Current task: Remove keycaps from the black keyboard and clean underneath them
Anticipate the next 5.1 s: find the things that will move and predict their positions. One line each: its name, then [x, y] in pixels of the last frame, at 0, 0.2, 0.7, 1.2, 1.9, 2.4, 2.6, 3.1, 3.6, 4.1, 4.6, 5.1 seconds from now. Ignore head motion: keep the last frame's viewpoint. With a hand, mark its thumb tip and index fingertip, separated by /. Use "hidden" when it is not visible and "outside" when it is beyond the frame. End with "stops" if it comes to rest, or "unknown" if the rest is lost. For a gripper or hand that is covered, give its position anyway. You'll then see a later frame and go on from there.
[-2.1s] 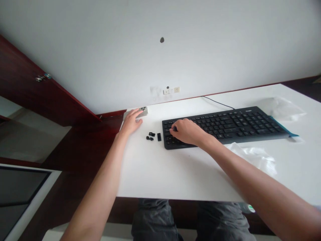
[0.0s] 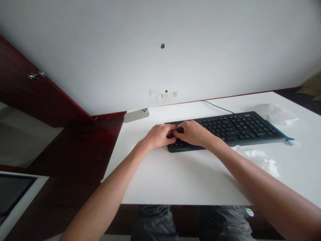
small black-handled prying tool: [180, 131] [180, 130] [180, 129] [180, 128] [179, 128] [178, 128] [178, 128] [179, 128] [179, 128] [180, 124] [185, 120] [183, 125]
left hand: [173, 138]/[173, 137] [173, 138]/[174, 136] [174, 138]/[175, 136] [177, 136]/[175, 133] [177, 135]/[175, 133] [177, 134]/[176, 132] [177, 134]/[175, 132] [177, 135]/[176, 133] [179, 133]/[176, 132] [179, 131]/[177, 131] [172, 126]/[172, 127] [165, 126]/[172, 120]
right hand: [177, 132]/[181, 138] [178, 133]/[182, 139] [177, 132]/[182, 138] [178, 132]/[185, 137] [178, 132]/[184, 137] [176, 132]/[183, 137] [176, 131]/[182, 137] [176, 131]/[181, 137] [176, 130]/[182, 136] [175, 127]/[181, 134] [182, 122]/[187, 128] [177, 127]/[182, 132]

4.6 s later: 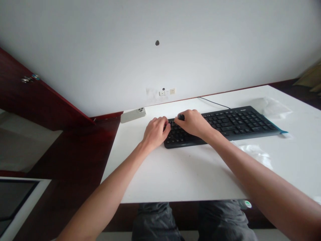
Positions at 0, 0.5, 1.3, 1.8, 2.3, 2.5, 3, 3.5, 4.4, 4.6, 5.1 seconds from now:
small black-handled prying tool: [181, 118] [179, 122] [179, 123] [182, 119] [179, 123] [178, 125] [178, 125] [179, 127] [172, 131] stops
left hand: [168, 124]/[168, 126] [162, 125]/[168, 118] [166, 127]/[168, 127] [164, 132]/[171, 120] [167, 133]/[172, 123] [166, 133]/[171, 124] [166, 134]/[170, 125] stops
right hand: [177, 120]/[183, 126] [173, 125]/[178, 130] [173, 127]/[172, 127] [176, 123]/[178, 127] [175, 128]/[172, 128] [175, 129]/[173, 130] [175, 129]/[174, 130] [176, 131]/[178, 132] [173, 132]/[177, 131] [174, 131]/[176, 129] [174, 131]/[178, 134]

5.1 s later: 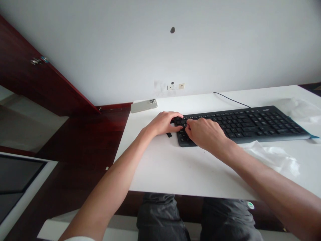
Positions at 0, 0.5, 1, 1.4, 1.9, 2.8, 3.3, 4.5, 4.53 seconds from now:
small black-handled prying tool: [186, 125] [187, 125] [189, 126] [188, 125] [187, 125] [185, 118] [190, 118] [186, 119] [187, 119]
left hand: [180, 127]/[184, 120] [180, 127]/[184, 120] [179, 127]/[183, 127] [180, 128]/[184, 128] [180, 128]/[184, 128] [181, 128]/[183, 120] [183, 128]/[182, 124] [184, 123]/[184, 121] [184, 123]/[184, 120]
right hand: [189, 125]/[191, 129] [190, 124]/[191, 130] [191, 125]/[192, 131] [190, 125]/[192, 132] [190, 124]/[190, 130] [188, 124]/[190, 130] [185, 123]/[191, 129] [183, 121]/[183, 122] [183, 121]/[183, 122]

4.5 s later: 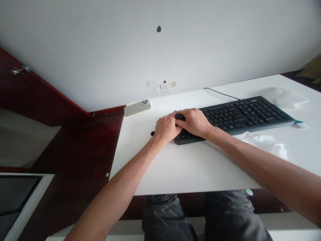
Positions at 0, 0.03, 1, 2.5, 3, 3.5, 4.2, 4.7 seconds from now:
left hand: [178, 122]/[178, 119] [178, 122]/[178, 119] [180, 122]/[181, 116] [172, 123]/[174, 118] stops
right hand: [177, 119]/[177, 121] [177, 119]/[177, 120] [174, 119]/[175, 121] [179, 116]/[185, 122] stops

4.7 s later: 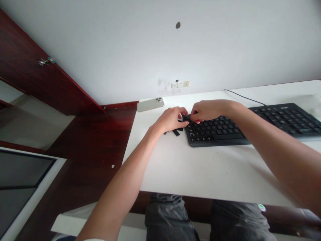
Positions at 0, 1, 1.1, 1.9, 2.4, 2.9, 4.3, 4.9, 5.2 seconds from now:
small black-handled prying tool: [193, 114] [191, 117] [191, 117] [192, 121] [191, 115] [192, 114] [190, 117] stops
right hand: [194, 120]/[199, 123] [195, 119]/[195, 119] [194, 120]/[195, 120] [194, 120]/[197, 122] [194, 120]/[198, 125] [193, 122]/[196, 124] [190, 119]/[190, 120] stops

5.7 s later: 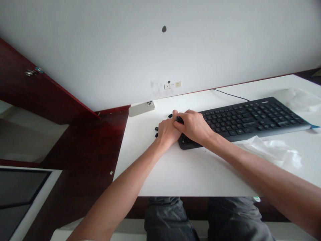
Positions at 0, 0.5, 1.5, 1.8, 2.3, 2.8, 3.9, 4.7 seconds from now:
small black-handled prying tool: [180, 120] [174, 119] [188, 114] [188, 115] [187, 112] [190, 111] [184, 111] [174, 116]
left hand: [178, 122]/[176, 116] [180, 123]/[178, 122] [178, 118]/[177, 117] [177, 120]/[177, 121] [177, 120]/[177, 120] [177, 120]/[176, 120] [177, 119]/[177, 121] [178, 120]/[178, 123]
right hand: [178, 121]/[178, 121] [173, 120]/[174, 124] [185, 116]/[189, 119] [184, 117]/[190, 122] [185, 116]/[191, 120] [187, 117]/[191, 123] [184, 119]/[188, 122] [180, 115]/[179, 117]

